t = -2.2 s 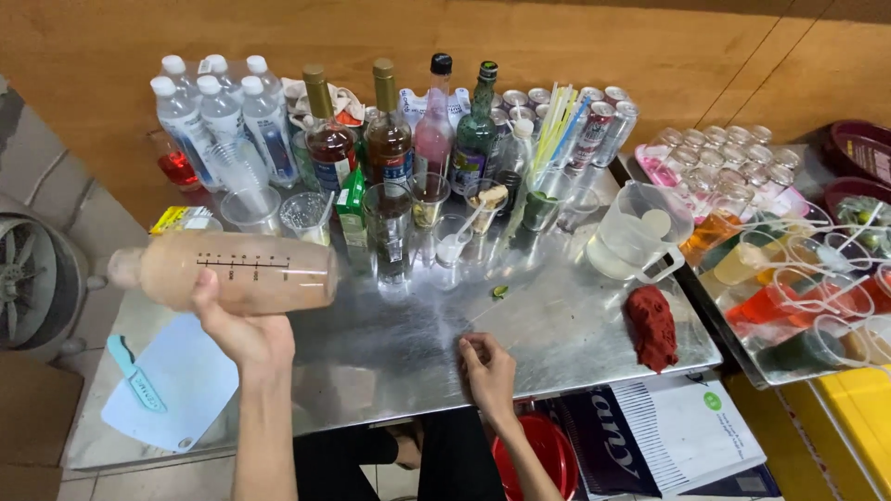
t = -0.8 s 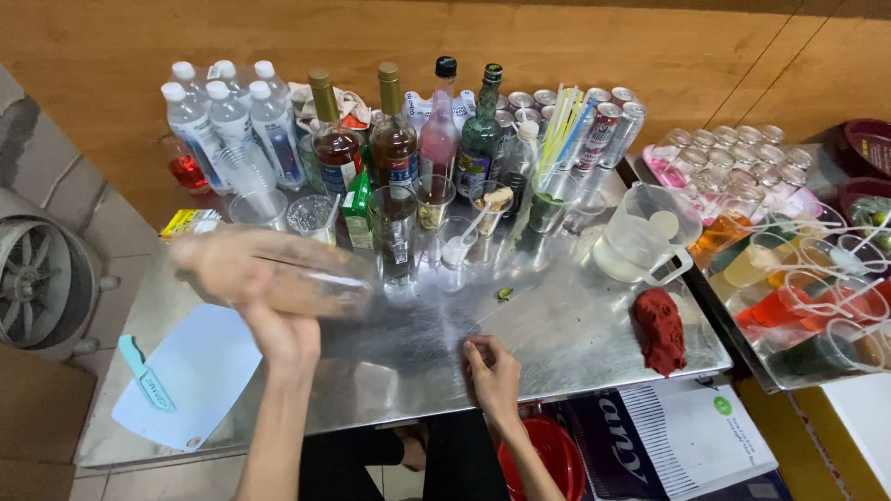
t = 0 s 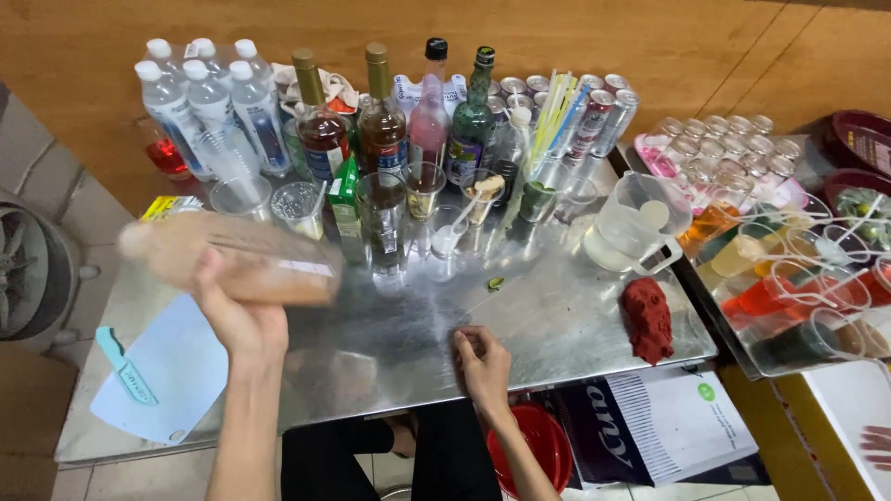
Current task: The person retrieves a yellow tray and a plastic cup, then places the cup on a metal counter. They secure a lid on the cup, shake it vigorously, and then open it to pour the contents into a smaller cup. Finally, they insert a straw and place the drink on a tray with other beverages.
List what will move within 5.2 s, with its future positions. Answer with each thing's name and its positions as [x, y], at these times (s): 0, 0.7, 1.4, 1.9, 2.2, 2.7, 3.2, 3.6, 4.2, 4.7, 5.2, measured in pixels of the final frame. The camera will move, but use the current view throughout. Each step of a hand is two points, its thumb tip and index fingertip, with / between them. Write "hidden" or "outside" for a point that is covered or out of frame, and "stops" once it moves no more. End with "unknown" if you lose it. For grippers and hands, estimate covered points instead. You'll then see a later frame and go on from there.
clear graduated shaker body: [267, 264] [356, 333] [327, 278] [369, 330] [330, 287] [354, 346] [389, 375] [445, 298] [518, 252] [490, 258] [449, 301]
clear domed shaker strainer lid: [170, 246] [310, 281] [247, 235] [336, 271] [256, 244] [337, 286] [402, 309] [501, 252] [600, 248] [565, 250] [516, 258]
small clear shaker cap: [134, 241] [291, 248] [213, 215] [322, 242] [224, 228] [330, 253] [408, 280] [529, 232] [630, 247] [597, 249] [546, 241]
left hand: [212, 255]/[211, 238] [343, 313]/[300, 254] [243, 269]/[275, 247] [373, 320]/[329, 256] [266, 271]/[270, 258] [359, 331]/[342, 264] [418, 364]/[393, 278] [337, 299]/[305, 259] [312, 330]/[306, 318] [305, 333]/[304, 323] [301, 333]/[302, 326]
right hand: [458, 334]/[452, 335] [458, 334]/[454, 335] [457, 333]/[452, 333] [461, 333]/[456, 334] [459, 334]/[454, 335] [456, 337]/[450, 336] [378, 384]/[419, 279] [443, 276]/[482, 240] [583, 241]/[575, 226] [538, 263]/[533, 260] [485, 293]/[500, 298]

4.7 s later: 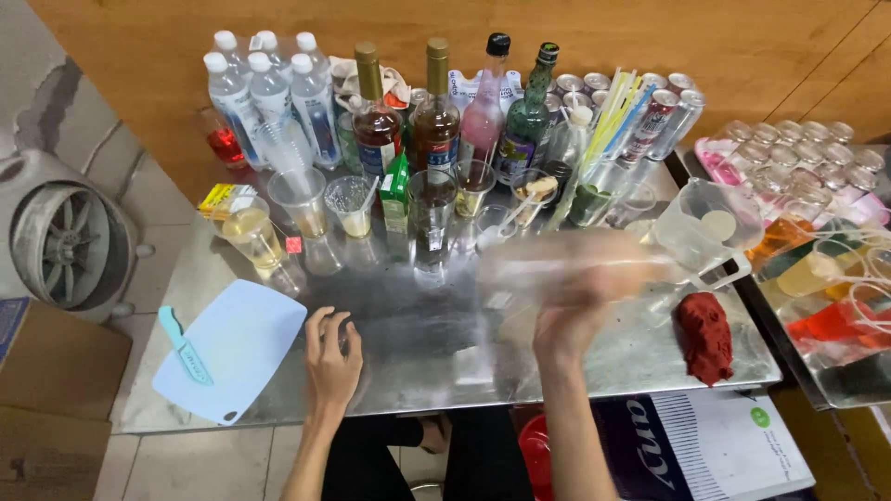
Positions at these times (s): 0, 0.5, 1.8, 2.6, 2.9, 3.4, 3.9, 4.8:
clear graduated shaker body: [543, 264] [499, 306] [481, 325] [466, 350] [450, 353] [446, 356] [425, 363] [441, 357]
clear domed shaker strainer lid: [626, 262] [574, 267] [535, 279] [480, 310] [466, 320] [469, 328] [438, 328] [454, 330]
small clear shaker cap: [663, 263] [608, 251] [555, 254] [490, 286] [487, 297] [496, 304] [580, 288] [581, 299]
left hand: [349, 326]/[348, 317] [345, 326]/[346, 319] [341, 325]/[341, 317] [499, 389]/[440, 301] [479, 373]/[444, 298] [470, 385]/[446, 305] [457, 382]/[415, 313] [469, 383]/[433, 310]
right hand: [596, 273]/[589, 269] [537, 300]/[554, 308] [477, 330]/[530, 260] [447, 356]/[495, 276] [468, 328]/[494, 272] [476, 317]/[486, 292] [564, 291]/[590, 278] [436, 382]/[452, 284]

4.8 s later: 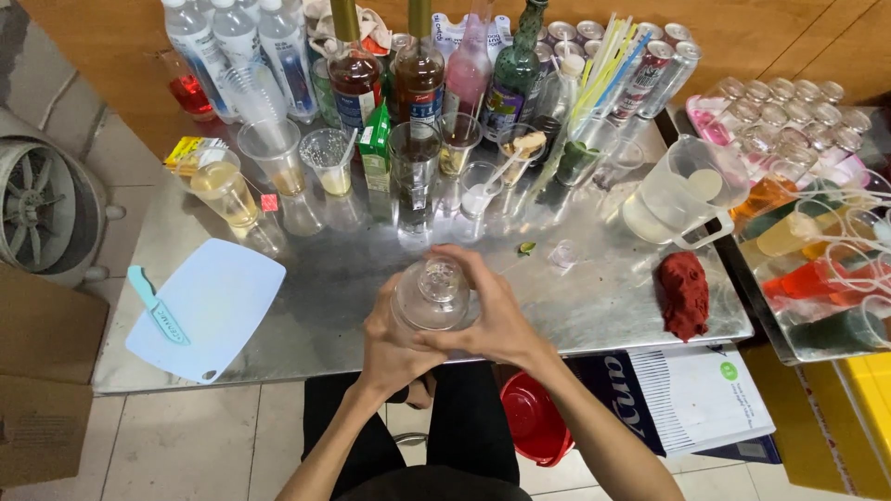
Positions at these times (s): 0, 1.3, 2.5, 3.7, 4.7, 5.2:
clear graduated shaker body: [422, 317] [402, 303] [449, 266] stops
clear domed shaker strainer lid: [434, 289] [572, 256] stops
small clear plastic cup: hidden hidden hidden [250, 97] [340, 160] [387, 263]
left hand: [450, 342]/[413, 270] [435, 326]/[387, 253] [376, 270]/[302, 165] [256, 103]/[241, 101] [321, 184]/[314, 185] [380, 283]/[382, 281]
right hand: [415, 341]/[431, 242] [543, 265]/[591, 229] [449, 320]/[492, 277] [440, 326]/[473, 288] [443, 327]/[493, 284] [423, 293]/[470, 223]

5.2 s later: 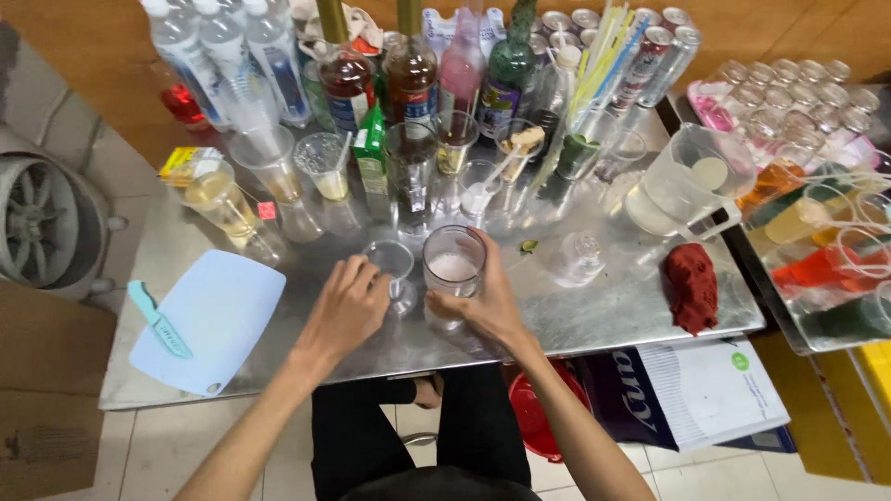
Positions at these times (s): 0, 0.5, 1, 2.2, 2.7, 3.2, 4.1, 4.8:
clear graduated shaker body: [452, 270] [453, 272] [498, 251] [496, 270] [499, 268] [500, 264] [487, 266] [491, 259]
small clear plastic cup: [387, 267] [383, 270] [382, 273] [384, 270] [380, 275] [392, 283] [428, 289] [434, 290]
left hand: [381, 288]/[383, 286] [382, 301]/[390, 274] [413, 310]/[342, 267] [422, 294]/[348, 249] [403, 289]/[351, 250] [414, 301]/[369, 259] [446, 311]/[416, 259] [454, 309]/[424, 259]
right hand: [424, 298]/[470, 224] [430, 294]/[471, 230] [456, 277]/[519, 208] [466, 295]/[517, 233] [469, 290]/[521, 231] [464, 283]/[522, 223] [477, 298]/[492, 224] [487, 284]/[462, 232]

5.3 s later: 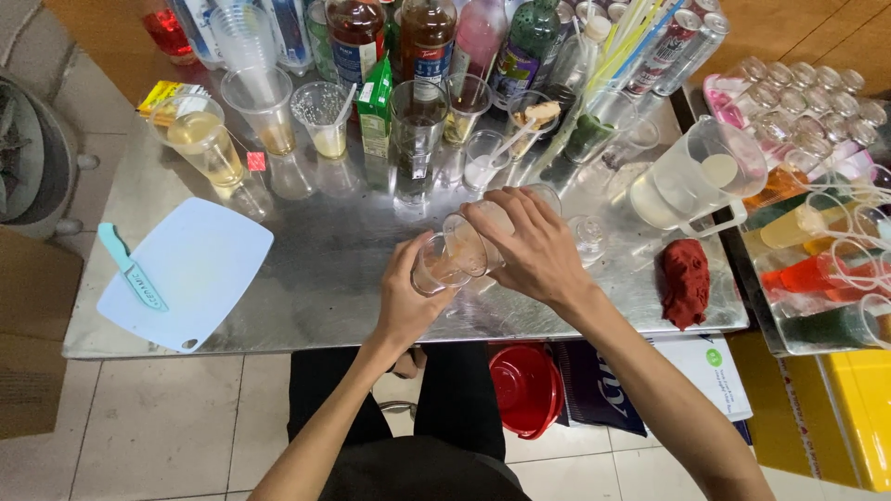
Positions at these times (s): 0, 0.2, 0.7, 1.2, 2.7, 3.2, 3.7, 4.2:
clear graduated shaker body: [498, 232] [498, 232] [498, 229] [497, 224] [483, 205] [489, 190] [481, 216] [529, 224]
right hand: [482, 261]/[464, 210] [480, 260]/[464, 210] [490, 258]/[461, 209] [492, 256]/[459, 208] [495, 254]/[431, 233] [495, 236]/[431, 221] [491, 243]/[436, 233] [486, 244]/[564, 189]

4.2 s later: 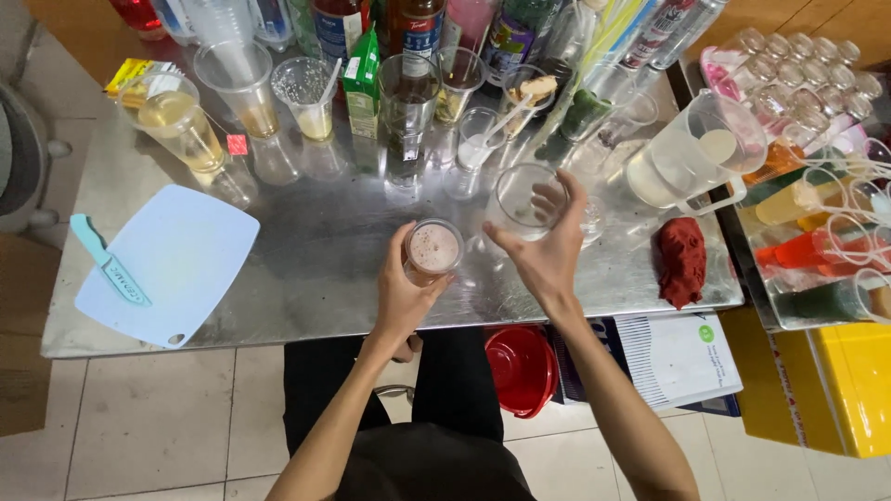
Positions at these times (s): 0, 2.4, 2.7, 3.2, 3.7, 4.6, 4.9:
clear graduated shaker body: [529, 206] [533, 243] stops
white bendy straw: hidden hidden [468, 269] [444, 283] [417, 273] [417, 286] [434, 271]
left hand: [455, 277]/[415, 222] [382, 234]/[344, 187] [463, 219]/[474, 184] [450, 236]/[456, 233] [439, 235]/[440, 228] [424, 219]/[427, 216] [436, 226]/[435, 212]

